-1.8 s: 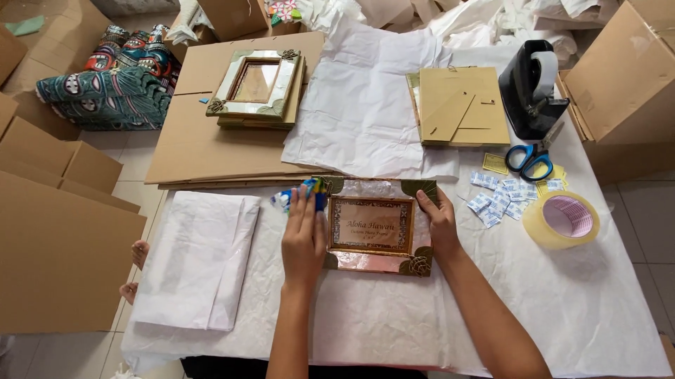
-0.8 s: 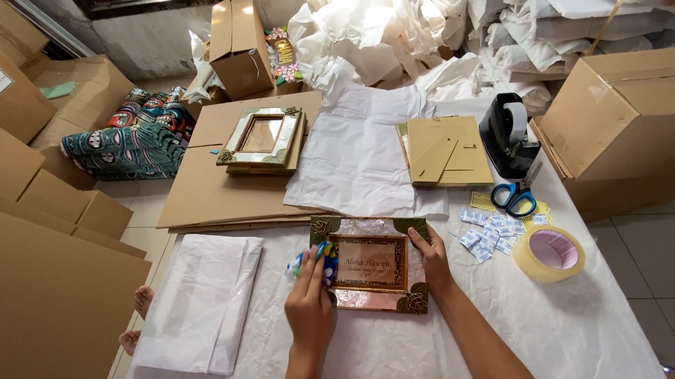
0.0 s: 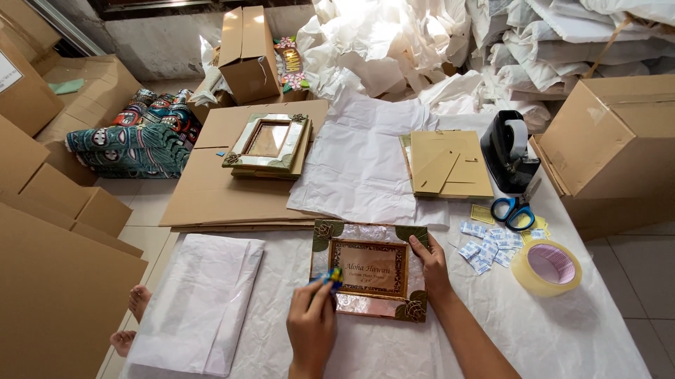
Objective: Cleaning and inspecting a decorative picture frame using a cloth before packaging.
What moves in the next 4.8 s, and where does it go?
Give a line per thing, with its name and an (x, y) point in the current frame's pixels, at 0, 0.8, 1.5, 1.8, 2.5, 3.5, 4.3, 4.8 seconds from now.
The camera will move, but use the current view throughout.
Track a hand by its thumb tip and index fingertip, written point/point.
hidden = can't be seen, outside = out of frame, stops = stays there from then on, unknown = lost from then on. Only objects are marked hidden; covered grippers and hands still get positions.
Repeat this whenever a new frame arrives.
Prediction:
blue multicolored cloth: (330, 278) (321, 283) (333, 249) (330, 254) (327, 296) (343, 286) (340, 263) (339, 282)
left hand: (328, 293)/(330, 280) (328, 311)/(332, 283) (340, 257)/(331, 233) (339, 268)/(335, 240) (324, 295)/(323, 280) (341, 287)/(335, 259) (341, 256)/(323, 230) (340, 278)/(316, 251)

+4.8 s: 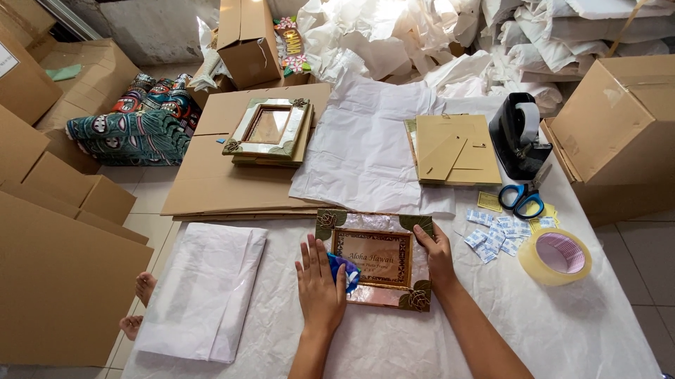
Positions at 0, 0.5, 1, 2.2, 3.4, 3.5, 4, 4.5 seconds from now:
blue multicolored cloth: (342, 271) (361, 276) (383, 279) (345, 278) (344, 280) (347, 281) (364, 290) (336, 280)
left hand: (342, 267)/(318, 240) (365, 273)/(341, 243) (400, 280)/(373, 245) (338, 294)/(339, 279) (338, 297)/(342, 285) (343, 298)/(347, 288) (361, 306)/(363, 300) (332, 296)/(331, 280)

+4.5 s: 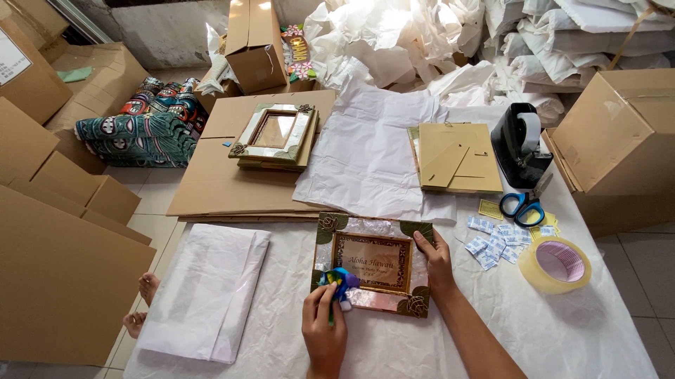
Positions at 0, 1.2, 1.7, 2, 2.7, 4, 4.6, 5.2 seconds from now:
blue multicolored cloth: (339, 282) (351, 285) (362, 292) (371, 300) (359, 289) (347, 273) (372, 282) (372, 279)
left hand: (335, 299)/(334, 283) (347, 302)/(351, 286) (354, 306)/(360, 293) (367, 313)/(372, 301) (353, 302)/(358, 290) (341, 287)/(341, 270) (366, 296)/(367, 282) (365, 292)/(367, 280)

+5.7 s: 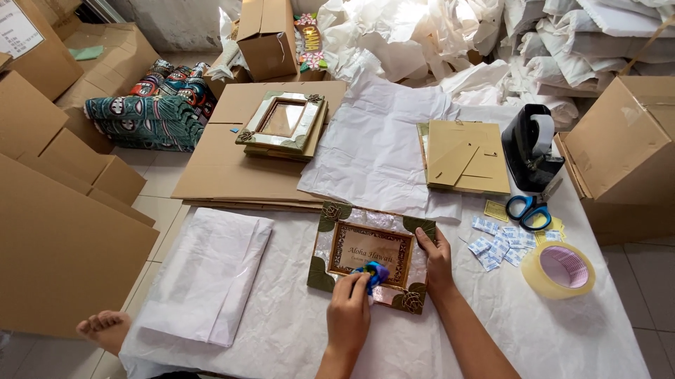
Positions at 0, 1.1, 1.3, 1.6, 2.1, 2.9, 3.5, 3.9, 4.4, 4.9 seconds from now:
blue multicolored cloth: (372, 274) (381, 278) (361, 273) (374, 274) (387, 280) (383, 275) (390, 276) (397, 279) (364, 276) (402, 288)
left hand: (365, 288)/(366, 273) (373, 290)/(376, 279) (354, 288)/(357, 273) (369, 286)/(371, 275) (380, 293)/(383, 281) (375, 287)/(378, 275) (383, 287)/(384, 276) (394, 293)/(395, 280) (356, 290)/(359, 277) (396, 297)/(398, 292)
right hand: (418, 230)/(414, 228) (419, 230)/(416, 227) (419, 230)/(415, 227) (419, 230)/(415, 227) (418, 230)/(415, 228) (419, 230)/(415, 228) (420, 230)/(416, 227) (419, 231)/(416, 229) (419, 232)/(416, 228) (435, 231)/(424, 231)

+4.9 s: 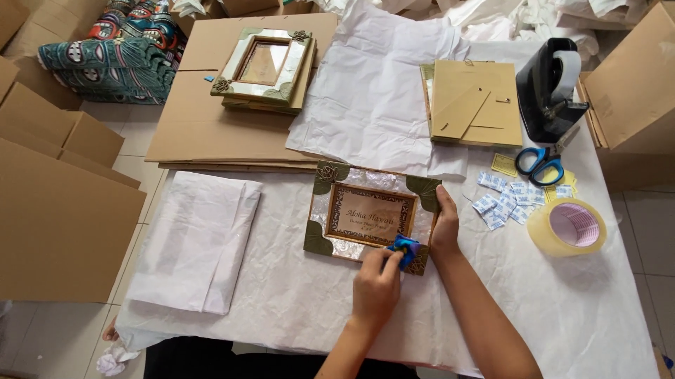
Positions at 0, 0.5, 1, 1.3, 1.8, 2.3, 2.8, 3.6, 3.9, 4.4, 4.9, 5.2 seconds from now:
green and pearl Aloha Hawaii picture frame: (371, 217) (370, 218) (371, 215) (369, 217) (369, 217) (368, 219) (371, 218) (371, 217) (371, 216) (359, 202) stops
blue multicolored cloth: (403, 249) (416, 223) (414, 234) (421, 221) (417, 237) (420, 213) (417, 238) (418, 234) (417, 236) (409, 194) (410, 189) (411, 196)
left hand: (397, 259)/(399, 254) (407, 235)/(415, 229) (399, 242)/(413, 234) (413, 229)/(427, 219) (413, 244)/(420, 239) (423, 227)/(425, 212) (416, 254)/(423, 244) (413, 249)/(425, 238) (411, 250)/(421, 242) (406, 210)/(411, 199) (416, 217)/(420, 190) (415, 222)/(422, 199)
right hand: (440, 188)/(427, 188) (440, 190)/(427, 188) (442, 184)/(427, 184) (439, 187)/(433, 181) (441, 185)/(423, 186) (441, 193)/(430, 196) (441, 189)/(424, 184) (443, 185)/(422, 191) (442, 184)/(420, 186) (425, 157)/(405, 168) (420, 162)/(403, 163) (420, 163)/(404, 161)

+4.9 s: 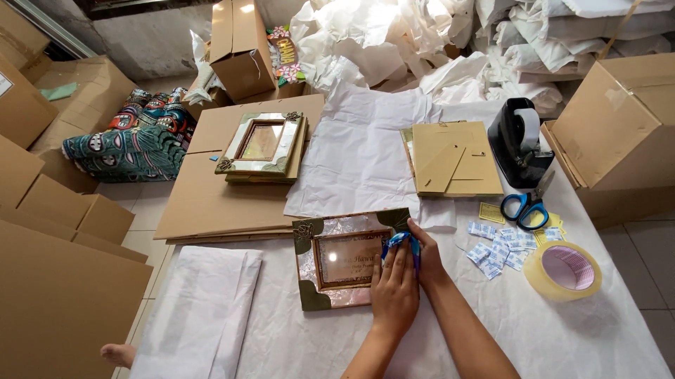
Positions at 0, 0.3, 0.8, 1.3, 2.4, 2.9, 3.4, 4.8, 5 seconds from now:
blue multicolored cloth: (402, 246) (403, 254) (396, 227) (403, 253) (395, 246) (393, 229) (385, 223) (316, 233) (321, 240)
left hand: (411, 274)/(410, 247) (410, 280)/(413, 256) (408, 245)/(410, 228) (409, 271)/(416, 261) (397, 267)/(405, 248) (408, 250)/(410, 227) (398, 243)/(396, 218) (334, 247)/(317, 224) (335, 258)/(325, 232)

